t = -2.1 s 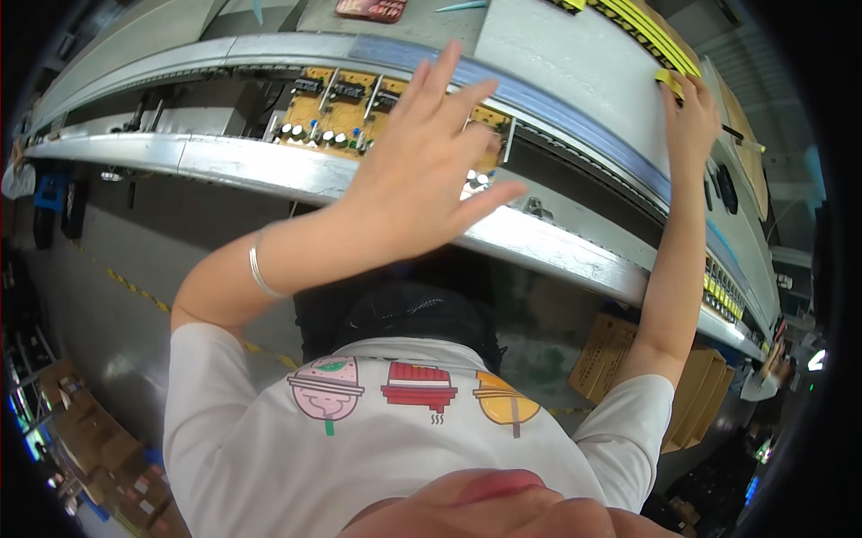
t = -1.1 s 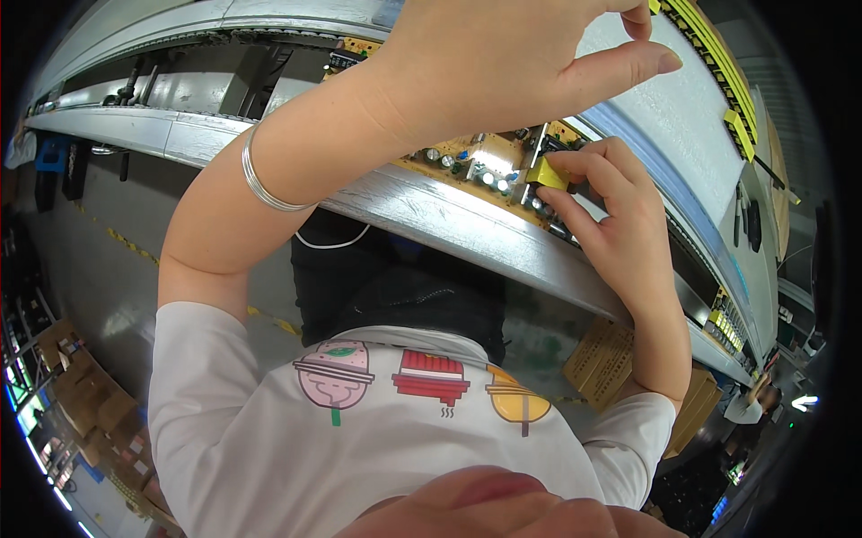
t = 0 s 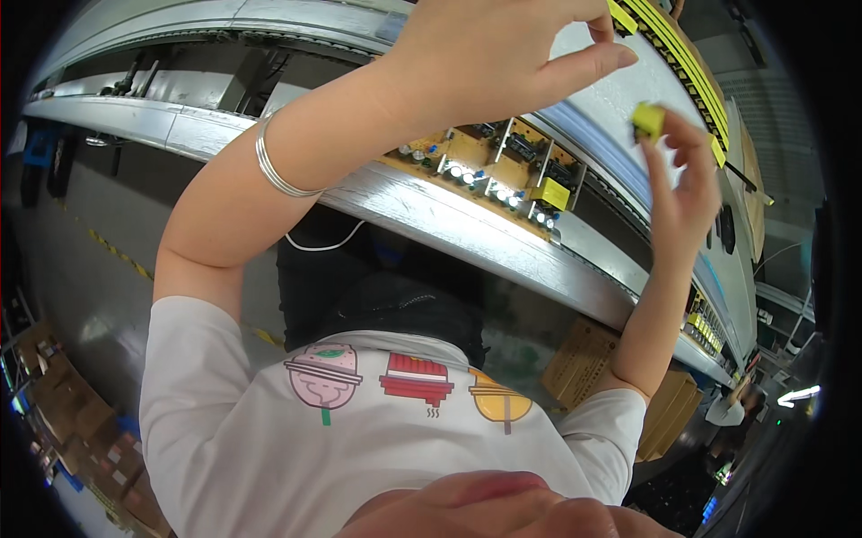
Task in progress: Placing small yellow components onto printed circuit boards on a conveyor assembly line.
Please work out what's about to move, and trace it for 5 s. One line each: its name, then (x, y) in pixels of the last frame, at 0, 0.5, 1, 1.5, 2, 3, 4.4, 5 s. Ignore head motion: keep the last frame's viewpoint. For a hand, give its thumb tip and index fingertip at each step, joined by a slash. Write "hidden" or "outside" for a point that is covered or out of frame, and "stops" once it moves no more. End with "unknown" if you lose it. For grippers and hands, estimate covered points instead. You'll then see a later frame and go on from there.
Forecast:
small yellow transformer: (648, 121) (531, 180) (609, 235) stops
small yellow transformer: hidden hidden (708, 148) (708, 139) (525, 174) (586, 222) stops
small yellow transformer: hidden hidden hidden hidden hidden (714, 161) (522, 176) (558, 199)
right hand: (639, 144)/(652, 121) (540, 199)/(541, 174) (690, 140)/(698, 125) (699, 145)/(714, 137) (535, 190)/(540, 167) (706, 162)/(719, 151) (542, 195)/(543, 170) (615, 42)/(628, 17)

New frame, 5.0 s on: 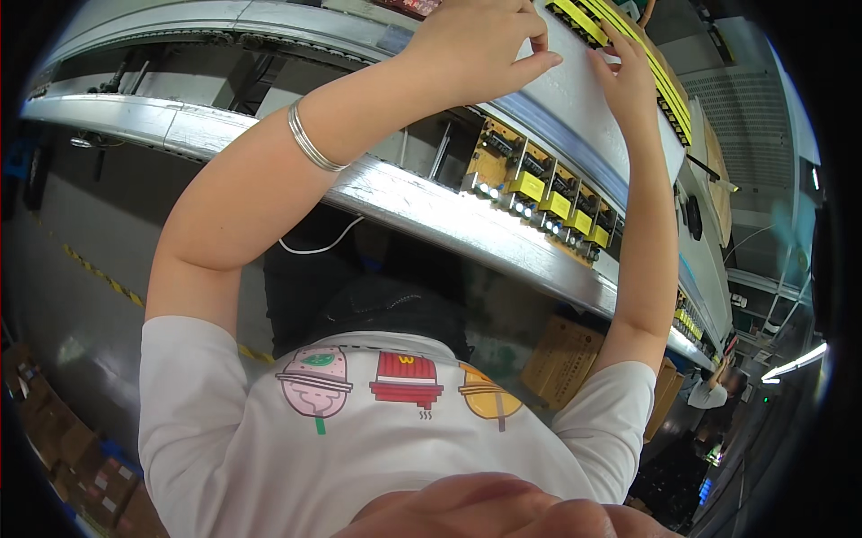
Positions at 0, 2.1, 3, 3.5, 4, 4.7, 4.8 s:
circuit board panel: (545, 196) (568, 209) (537, 190) (549, 201) stops
small yellow transformer: (597, 39) (550, 186) stops
glue dispenser with blue nozzle: hidden hidden (616, 212) (638, 230) (638, 199) (634, 221) (632, 220)
right hand: (591, 48)/(603, 25) (640, 223)/(615, 249) (621, 222)/(597, 247) (557, 360)/(567, 338) (549, 352)/(557, 329) (545, 350)/(554, 328) (543, 348)/(552, 326)

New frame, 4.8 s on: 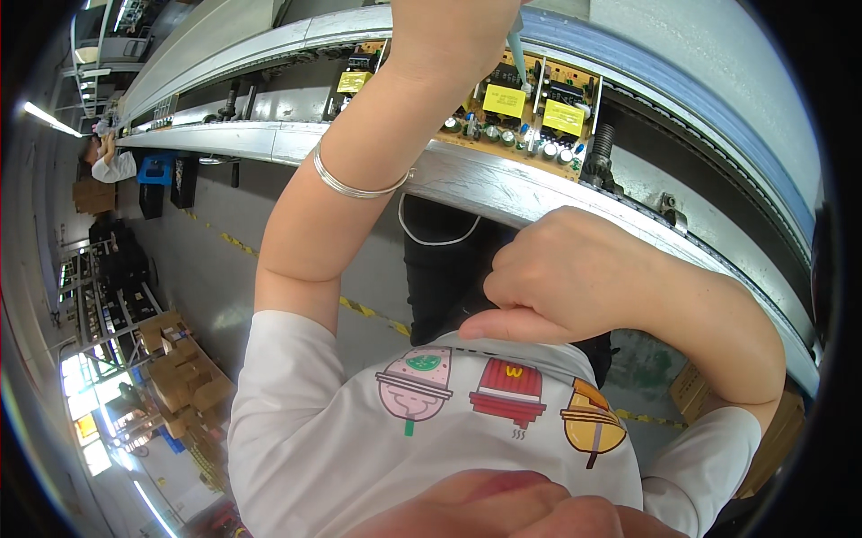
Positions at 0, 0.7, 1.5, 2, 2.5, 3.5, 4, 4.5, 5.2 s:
glue dispenser with blue nozzle: (516, 48) (505, 47) (498, 46) (462, 44) outside (421, 40) (412, 42) (439, 39) outside
right hand: (473, 325)/(535, 300) (467, 317)/(531, 294) (461, 312)/(524, 288) (454, 308)/(515, 285) (411, 300)/(480, 279) (403, 294)/(477, 276) (399, 291)/(464, 272) (408, 300)/(478, 281) (407, 204)/(422, 176)

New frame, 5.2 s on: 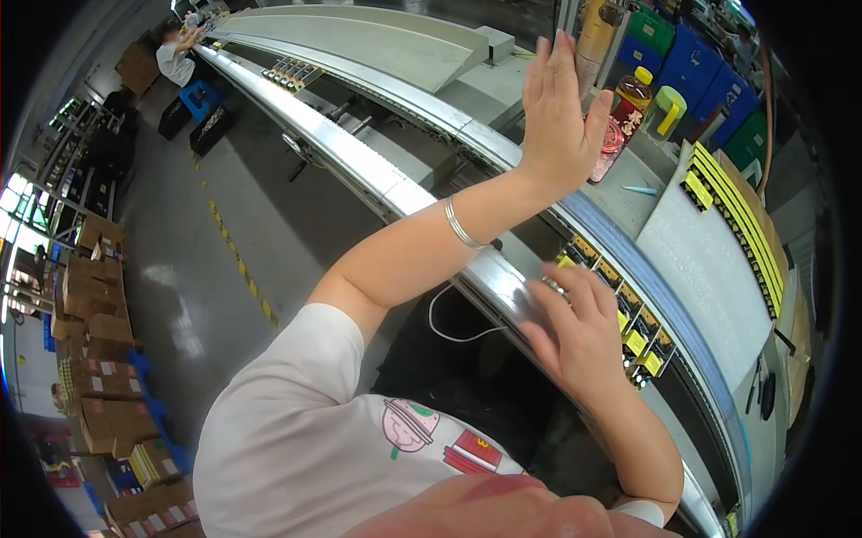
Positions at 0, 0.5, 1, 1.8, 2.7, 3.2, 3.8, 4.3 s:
circuit board panel: (620, 312) (622, 309) (661, 362) (711, 436) stops
circuit board panel: (292, 74) (292, 74) (292, 74) (307, 90) (349, 99) (435, 157) (532, 215) (548, 238)
glue dispenser with blue nozzle: (593, 47) (507, 64) (507, 64) (507, 64) (507, 64) (507, 64) hidden hidden
small yellow transformer: hidden hidden hidden hidden hidden hidden (662, 179) (607, 242)
left hand: (617, 98)/(583, 38) (640, 164)/(628, 87) (632, 180)/(637, 126) (374, 100)/(343, 77) (371, 107)/(353, 100) (497, 199)/(474, 194) (592, 290)/(580, 269) (652, 182)/(645, 183)
right hand: (519, 334)/(535, 319) (532, 302)/(553, 284) (630, 356)/(632, 359) (698, 399)/(699, 401) (662, 325)/(660, 326) (638, 268)/(642, 266) (660, 187)/(670, 170) (616, 261)/(621, 241)

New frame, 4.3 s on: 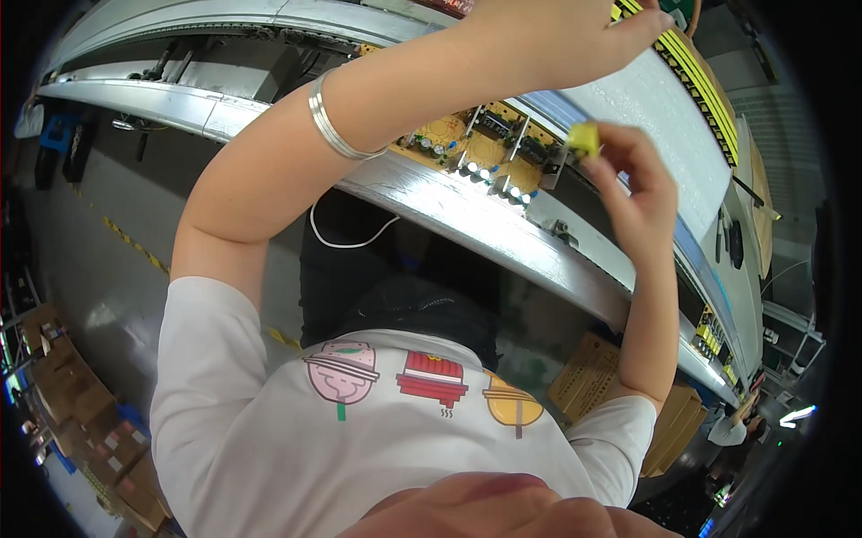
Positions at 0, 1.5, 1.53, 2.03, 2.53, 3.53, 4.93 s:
small yellow transformer: (583, 140) (544, 190) stops
small yellow transformer: hidden (620, 23) (616, 27) (518, 167) (520, 175) stops
small yellow transformer: hidden hidden hidden hidden hidden (680, 75) (500, 162)
left hand: (650, 43)/(630, 41) (616, 19)/(608, 25) (616, 16)/(607, 21) (633, 20)/(622, 22) (633, 26)/(625, 27) outside (595, 9)/(582, 10)
right hand: (587, 157)/(590, 125) (612, 33)/(622, 14) (610, 40)/(620, 20) (547, 189)/(551, 164) (552, 194)/(555, 174) (673, 63)/(684, 50) (576, 132)/(577, 107)

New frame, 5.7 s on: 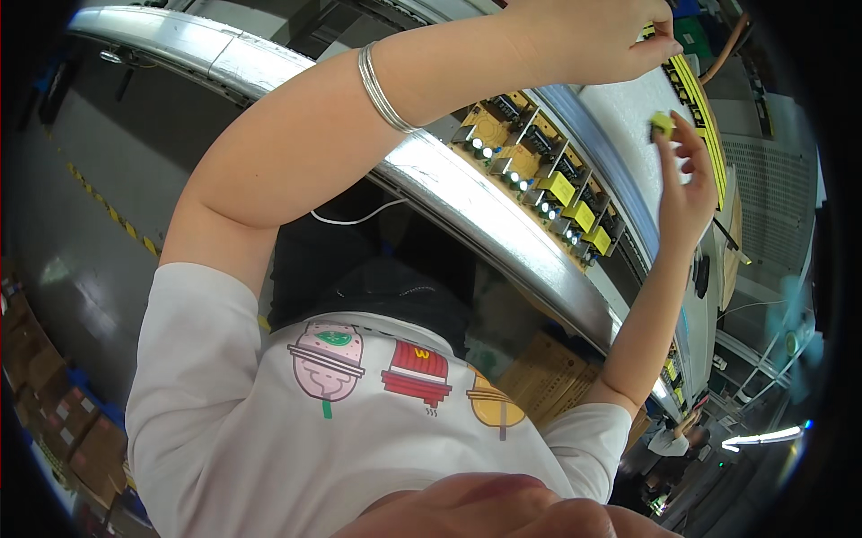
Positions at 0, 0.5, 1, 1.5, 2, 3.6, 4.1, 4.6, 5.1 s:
circuit board panel: (545, 178) (545, 178) (545, 178) (545, 178) (545, 178) (589, 229) (549, 174) (449, 81) (468, 101)
glue dispenser with blue nozzle: hidden hidden hidden hidden hidden outside outside (523, 92) (538, 110)
small yellow transformer: (661, 126) (540, 169) (543, 176) (545, 186) (547, 194) stops
small yellow transformer: hidden hidden hidden hidden (704, 147) (362, 24) stops
left hand: (668, 55)/(653, 50) (667, 66)/(655, 61) (664, 67)/(653, 59) (671, 75)/(662, 54) (627, 71)/(611, 72) unknown
right hand: (656, 144)/(670, 130) (547, 184)/(558, 163) (551, 190)/(560, 173) (578, 199)/(577, 176) (698, 150)/(711, 138) (661, 262)/(640, 279) (613, 197)/(597, 242) (555, 111)/(534, 166) (390, 317)/(427, 293)

